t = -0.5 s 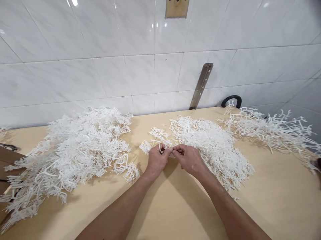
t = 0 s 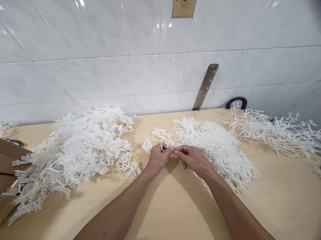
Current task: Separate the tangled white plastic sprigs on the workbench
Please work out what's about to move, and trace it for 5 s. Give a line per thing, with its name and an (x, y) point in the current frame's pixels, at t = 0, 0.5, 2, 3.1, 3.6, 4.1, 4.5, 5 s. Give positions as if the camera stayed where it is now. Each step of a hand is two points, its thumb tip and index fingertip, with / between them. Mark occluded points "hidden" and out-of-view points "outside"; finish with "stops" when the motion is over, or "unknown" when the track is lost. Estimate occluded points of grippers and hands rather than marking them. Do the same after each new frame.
left hand: (174, 147)/(169, 153) (176, 147)/(167, 152) (167, 150)/(167, 152) (169, 142)/(164, 150) (170, 143)/(166, 151) (168, 147)/(166, 152) (169, 145)/(164, 152) (167, 148)/(165, 152)
right hand: (176, 151)/(175, 156) (173, 150)/(173, 155) (174, 153)/(172, 158) (173, 147)/(171, 148) (172, 149)/(172, 155) (172, 152)/(170, 156) (172, 149)/(172, 156) (172, 152)/(169, 155)

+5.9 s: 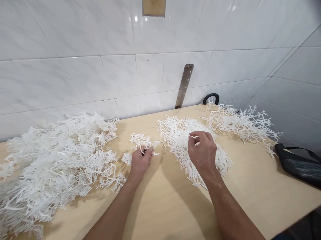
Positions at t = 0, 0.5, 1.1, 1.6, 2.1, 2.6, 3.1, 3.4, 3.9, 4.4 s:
right hand: (190, 137)/(188, 136) (157, 156)/(155, 158) (159, 157)/(158, 160) (157, 158)/(157, 160) (157, 157)/(156, 160) (156, 158)/(155, 160) (159, 158)/(158, 162) (155, 159)/(156, 162) (156, 158)/(154, 158) (157, 158)/(156, 161)

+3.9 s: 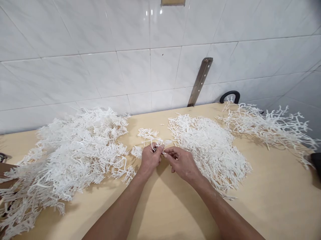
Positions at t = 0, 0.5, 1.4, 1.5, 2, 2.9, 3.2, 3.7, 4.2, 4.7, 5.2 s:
right hand: (166, 155)/(164, 155) (167, 155)/(166, 158) (160, 166)/(161, 169) (165, 160)/(166, 163) (202, 137)/(201, 133) (170, 146)/(174, 153) (172, 146)/(175, 151) (170, 147)/(171, 153) stops

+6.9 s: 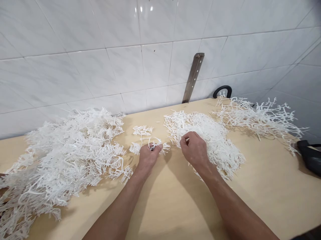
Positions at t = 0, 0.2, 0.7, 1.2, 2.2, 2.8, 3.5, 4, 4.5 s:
right hand: (183, 139)/(182, 143) (188, 138)/(186, 139) (170, 145)/(169, 147) (173, 145)/(171, 147) (172, 143)/(170, 143) (168, 145)/(166, 147) (169, 146)/(167, 148) (170, 147)/(168, 150) (168, 149)/(167, 153)

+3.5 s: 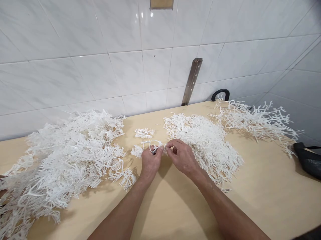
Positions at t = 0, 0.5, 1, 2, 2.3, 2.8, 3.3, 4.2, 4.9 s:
left hand: (163, 146)/(156, 156) (164, 148)/(159, 156) (161, 150)/(158, 156) (162, 145)/(158, 153) (161, 144)/(159, 150) (165, 146)/(162, 151) (165, 146)/(159, 154) (162, 145)/(158, 152) (165, 145)/(156, 154)

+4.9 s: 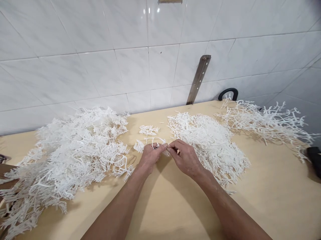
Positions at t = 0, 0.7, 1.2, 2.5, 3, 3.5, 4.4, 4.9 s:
left hand: (170, 143)/(160, 152) (169, 144)/(160, 152) (169, 144)/(159, 152) (162, 139)/(157, 148) (166, 141)/(164, 149) unknown
right hand: (171, 148)/(169, 152) (170, 148)/(170, 152) (171, 150)/(169, 154) (168, 156)/(168, 161) (184, 143)/(183, 146) (198, 136)/(198, 136) (173, 144)/(172, 149) (170, 148)/(171, 154)

